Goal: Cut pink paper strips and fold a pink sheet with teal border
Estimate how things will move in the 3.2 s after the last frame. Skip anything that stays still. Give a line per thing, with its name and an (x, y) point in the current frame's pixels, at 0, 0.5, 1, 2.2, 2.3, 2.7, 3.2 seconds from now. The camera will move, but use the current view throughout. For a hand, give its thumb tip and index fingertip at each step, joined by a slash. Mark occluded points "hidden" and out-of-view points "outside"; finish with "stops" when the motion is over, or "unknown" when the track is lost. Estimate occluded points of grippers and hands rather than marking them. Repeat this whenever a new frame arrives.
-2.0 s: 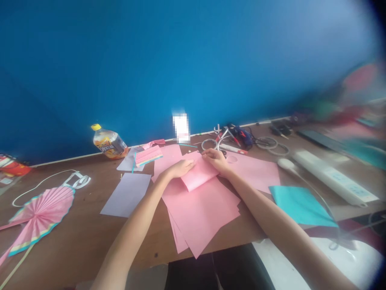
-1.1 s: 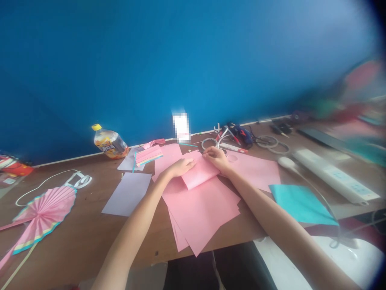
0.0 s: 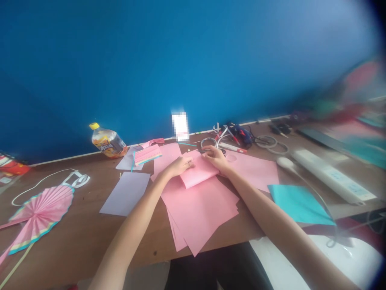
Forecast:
left hand: (196, 165)/(186, 167) (196, 161)/(191, 168) (190, 156)/(186, 163) (188, 158)/(187, 160) stops
right hand: (203, 156)/(202, 150) (202, 157)/(200, 152) (202, 160)/(200, 152) (187, 137)/(183, 130) (188, 137)/(184, 130) (187, 135)/(184, 127) (189, 137)/(186, 130)

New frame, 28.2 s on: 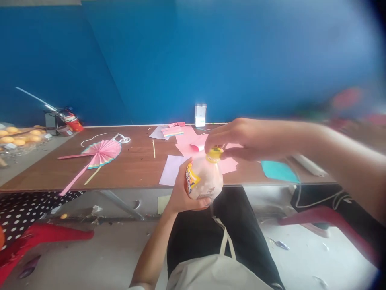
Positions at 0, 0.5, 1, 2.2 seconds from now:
plastic drink bottle with yellow label: (203, 176) (206, 182) (209, 177) (203, 166)
yellow bottle cap: (216, 151) (218, 146) (218, 143) (215, 145)
left hand: (210, 202)/(194, 161) (202, 203)/(200, 155) (212, 198)/(200, 153) (212, 182)/(191, 154)
right hand: (223, 153)/(210, 158) (225, 154)/(217, 159) (219, 151)/(221, 148) (204, 136)/(223, 144)

